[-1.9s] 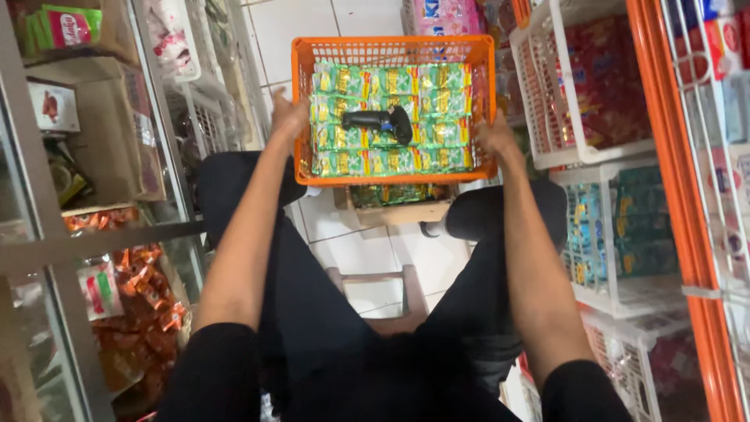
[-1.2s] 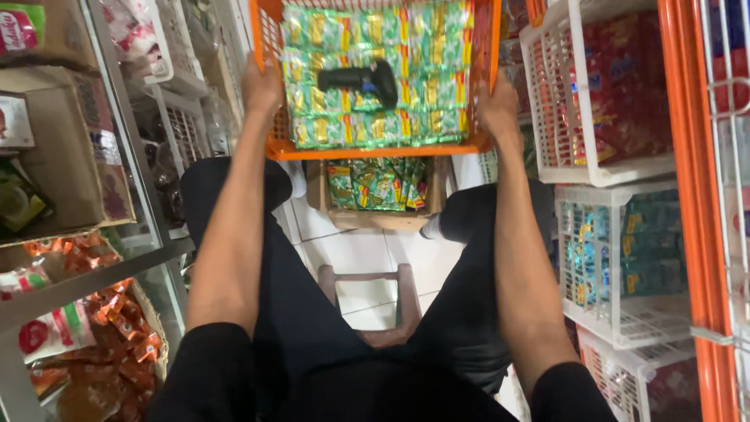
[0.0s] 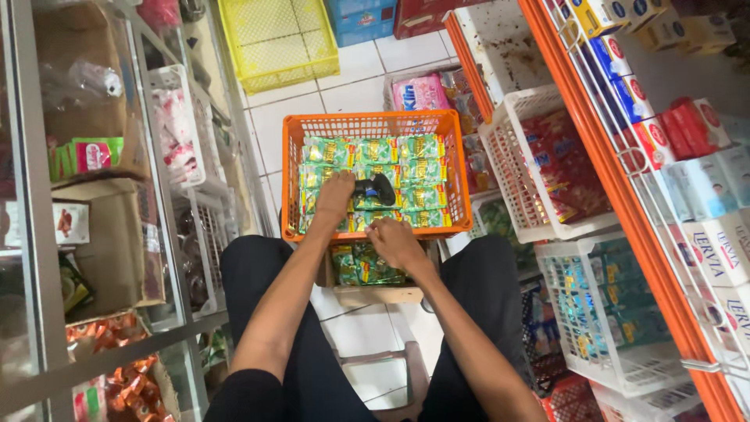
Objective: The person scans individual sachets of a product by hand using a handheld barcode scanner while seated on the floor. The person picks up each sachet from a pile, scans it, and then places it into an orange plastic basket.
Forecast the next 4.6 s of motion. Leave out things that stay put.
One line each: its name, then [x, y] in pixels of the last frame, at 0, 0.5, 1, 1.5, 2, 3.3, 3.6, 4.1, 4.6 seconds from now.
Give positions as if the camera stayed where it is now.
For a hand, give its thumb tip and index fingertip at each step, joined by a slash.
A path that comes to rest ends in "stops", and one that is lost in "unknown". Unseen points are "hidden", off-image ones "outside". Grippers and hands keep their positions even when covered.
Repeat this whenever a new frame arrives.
black handheld barcode scanner: [373, 189] [388, 202] [418, 309] [390, 277] [415, 285] [381, 297] [378, 293] stops
green sachet: hidden hidden hidden hidden [368, 277] [330, 233] [330, 228] [331, 226] [337, 229]
left hand: [344, 207]/[349, 182] [373, 236]/[376, 218] [342, 284]/[344, 274] [352, 269]/[359, 265] [368, 299]/[365, 289] [334, 244]/[332, 236] [354, 259]/[334, 235] [347, 248]/[331, 233] [345, 244]/[338, 231]
right hand: [370, 229]/[375, 230] [374, 212]/[374, 206] [402, 313]/[407, 306] [377, 288]/[384, 292] [390, 279]/[399, 275] [373, 305]/[380, 297] [371, 302]/[379, 294] stops

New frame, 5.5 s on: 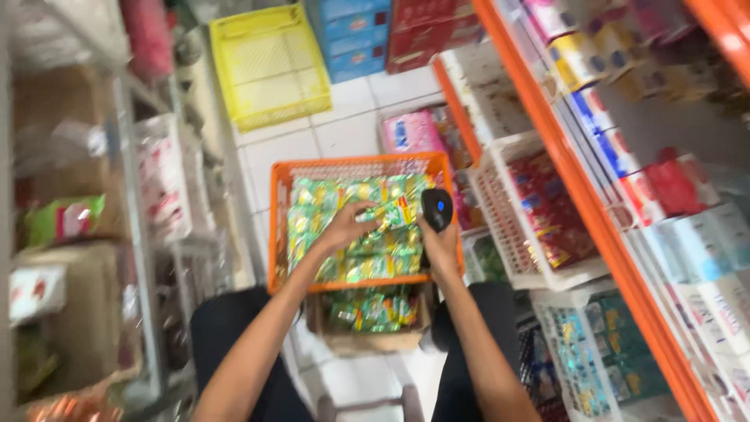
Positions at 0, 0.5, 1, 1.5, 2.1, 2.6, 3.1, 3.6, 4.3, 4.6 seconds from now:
black handheld barcode scanner: [437, 211] [442, 205] [443, 202] [405, 368] [420, 345] [439, 378] [442, 357] [446, 347] outside outside
cardboard box of sachets: [370, 316] [370, 316] [370, 316] [370, 316] [370, 316] [370, 316] [366, 323] [356, 351] [362, 371] [362, 371]
green sachet: [391, 213] [402, 189] [398, 213] stops
green sachet: hidden hidden hidden hidden hidden [400, 389] [408, 382] [409, 372] [332, 394] outside
left hand: [378, 224]/[378, 208] [403, 196]/[402, 181] [379, 267]/[381, 254] [362, 326]/[352, 304] [335, 334]/[343, 320] outside/[356, 413] [365, 358]/[365, 350] [358, 406]/[357, 399] [318, 385]/[323, 355] [298, 403]/[297, 363]
right hand: [419, 220]/[423, 219] [424, 210]/[424, 211] [429, 205]/[440, 191] [389, 362]/[394, 371] [404, 341]/[405, 344] [415, 398]/[424, 362] [417, 376]/[421, 345] [420, 362]/[417, 347] outside outside

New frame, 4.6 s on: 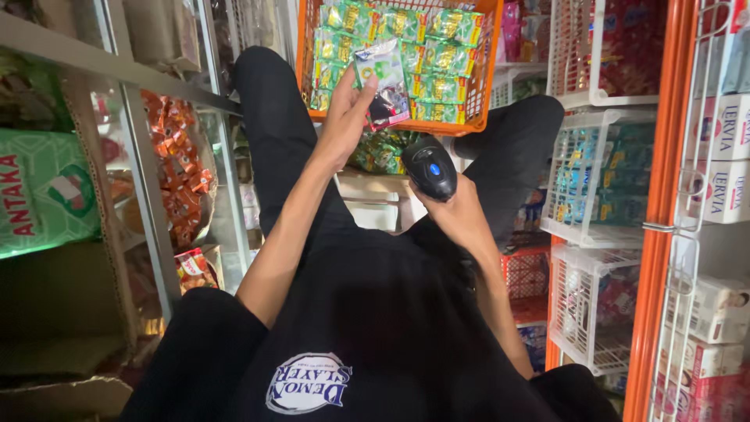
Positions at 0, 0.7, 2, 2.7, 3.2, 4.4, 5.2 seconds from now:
black handheld barcode scanner: [430, 169] [465, 135] [534, 73] [536, 66] [514, 73] [438, 163] [452, 148]
cardboard box of sachets: [381, 159] [381, 159] [381, 159] [381, 159] [381, 159] [381, 159] [396, 134]
green sachet: [383, 82] [436, 130] [483, 3] outside stops
left hand: [375, 78]/[376, 54] [424, 154]/[429, 118] [448, 83]/[464, 57] [444, 91]/[454, 77] [441, 98]/[421, 113] [402, 145]/[391, 139] [358, 132]/[356, 136]
right hand: [413, 187]/[418, 176] [435, 137]/[444, 126] [532, 70]/[523, 80] [541, 63]/[528, 71] [519, 67]/[507, 75] [425, 162]/[425, 167] [432, 141]/[440, 144]

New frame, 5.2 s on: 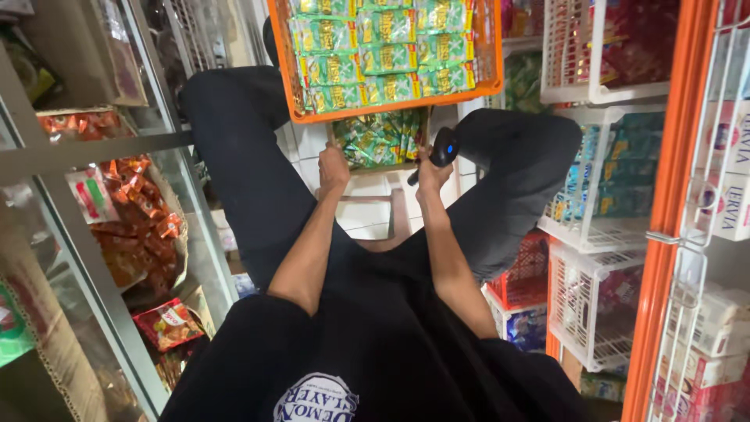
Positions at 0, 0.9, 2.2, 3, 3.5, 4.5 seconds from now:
black handheld barcode scanner: [441, 152] [430, 175] [504, 181] [461, 57] [440, 45] [452, 84]
green sachet: hidden [388, 167] [436, 173] outside outside [302, 10]
left hand: [338, 145]/[336, 148] [383, 168]/[371, 139] [433, 184]/[446, 140] [340, 40]/outside [335, 26]/outside [382, 196]/[386, 178]
right hand: [419, 147]/[428, 148] [416, 177]/[415, 173] [465, 190]/[467, 168] [438, 66]/[439, 62] [422, 57]/[420, 56] [426, 91]/[429, 93]

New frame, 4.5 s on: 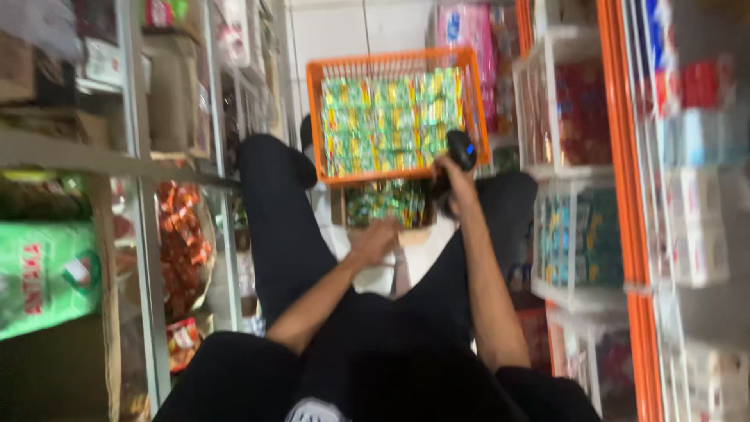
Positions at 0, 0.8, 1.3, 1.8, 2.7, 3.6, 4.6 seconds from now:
black handheld barcode scanner: [459, 155] [451, 218] [438, 211] [443, 212] [438, 215] [463, 174] [459, 177]
green sachet: hidden [368, 188] [414, 207] [409, 185] [419, 188] [397, 103] [408, 88]
left hand: [395, 247]/[400, 231] [371, 206]/[376, 187] [409, 198]/[409, 187] [402, 183]/[404, 176] [411, 188]/[412, 179] [400, 126]/[399, 85] [414, 232]/[413, 227]
right hand: [438, 158]/[441, 160] [437, 213]/[437, 214] [415, 213]/[424, 210] [423, 207]/[431, 212] [415, 215]/[422, 209] [451, 174]/[449, 170] [452, 172]/[446, 173]

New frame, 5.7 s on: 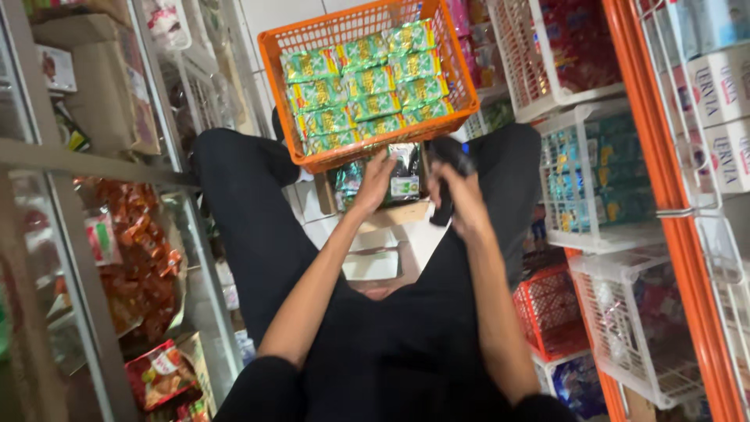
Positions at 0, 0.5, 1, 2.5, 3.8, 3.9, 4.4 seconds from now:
black handheld barcode scanner: [450, 168] [432, 186] [446, 171] [464, 159] [450, 155] [452, 154] [408, 172]
green sachet: [404, 171] [405, 143] [414, 153] [371, 72] stops
green sachet: hidden hidden hidden hidden [408, 156] [407, 155] [399, 129]
left hand: [393, 156]/[386, 148] [406, 152]/[400, 132] [416, 167]/[410, 132] [423, 150]/[421, 147] [413, 152]/[414, 142] [413, 148]/[413, 132] [390, 123]/[418, 123]
right hand: [436, 167]/[434, 169] [411, 197]/[417, 211] [417, 181]/[424, 184] [448, 160]/[448, 160] [432, 159]/[439, 157] [428, 162]/[435, 163] [390, 181]/[403, 171]

